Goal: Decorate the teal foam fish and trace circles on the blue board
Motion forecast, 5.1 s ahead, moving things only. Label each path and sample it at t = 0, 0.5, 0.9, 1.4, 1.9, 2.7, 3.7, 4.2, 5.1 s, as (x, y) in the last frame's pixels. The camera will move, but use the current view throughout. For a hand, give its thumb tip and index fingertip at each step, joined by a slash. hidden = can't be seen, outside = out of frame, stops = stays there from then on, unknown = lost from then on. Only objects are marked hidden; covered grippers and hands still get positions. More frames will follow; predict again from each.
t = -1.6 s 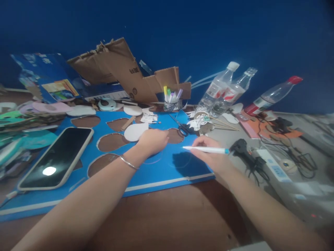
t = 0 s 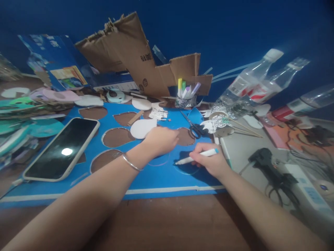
white marker with teal end: (197, 157) (198, 158) (199, 157) (197, 155) (196, 156) (197, 156) (199, 158) (202, 157) (204, 158)
right hand: (189, 153)/(196, 161) (190, 154)/(196, 160) (190, 153)/(198, 160) (188, 152)/(194, 159) (188, 153)/(192, 159) (189, 153)/(193, 159) (191, 155)/(192, 160) (194, 154)/(195, 160) (197, 154)/(198, 162)

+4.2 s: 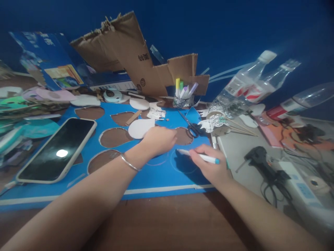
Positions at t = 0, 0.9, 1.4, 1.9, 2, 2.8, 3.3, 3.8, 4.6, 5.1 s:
white marker with teal end: (199, 156) (202, 157) (213, 154) (204, 136) (201, 128) (189, 130) stops
right hand: (192, 153)/(193, 159) (194, 153)/(196, 161) (205, 147)/(205, 153) (192, 139)/(194, 139) (189, 131)/(193, 133) (181, 136)/(188, 135) stops

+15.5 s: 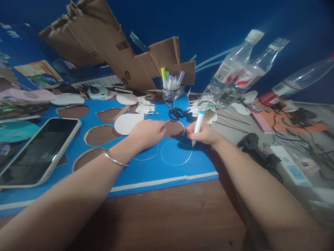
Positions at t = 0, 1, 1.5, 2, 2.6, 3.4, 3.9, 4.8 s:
white marker with teal end: (198, 127) (194, 120) (189, 126) (188, 133) (187, 135) (159, 102) (155, 110) (158, 111)
white craft knife: hidden hidden hidden (207, 127) (207, 127) hidden hidden (209, 134)
left hand: (165, 129)/(160, 132) (163, 129)/(171, 112) (170, 134)/(176, 119) (173, 138)/(172, 137) (172, 140)/(170, 138) (158, 113)/(158, 113) (148, 113)/(151, 108) (155, 117)/(158, 112)
right hand: (188, 138)/(200, 136) (184, 120)/(184, 121) (180, 130)/(179, 128) (184, 129)/(184, 140) (184, 128)/(182, 143) (198, 120)/(195, 124) (206, 123)/(205, 124) (208, 134)/(215, 137)

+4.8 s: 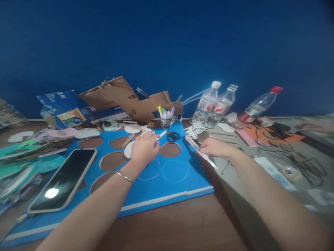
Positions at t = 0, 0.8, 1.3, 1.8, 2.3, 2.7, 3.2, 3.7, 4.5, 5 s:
white craft knife: (201, 152) (192, 146) (181, 142) (169, 139) stops
right hand: (201, 152)/(207, 154) (176, 152)/(177, 150) (178, 145)/(177, 147) (164, 145)/(167, 148) (165, 145)/(168, 148) (165, 145)/(167, 148) (165, 145)/(167, 148) (163, 148)/(165, 149) stops

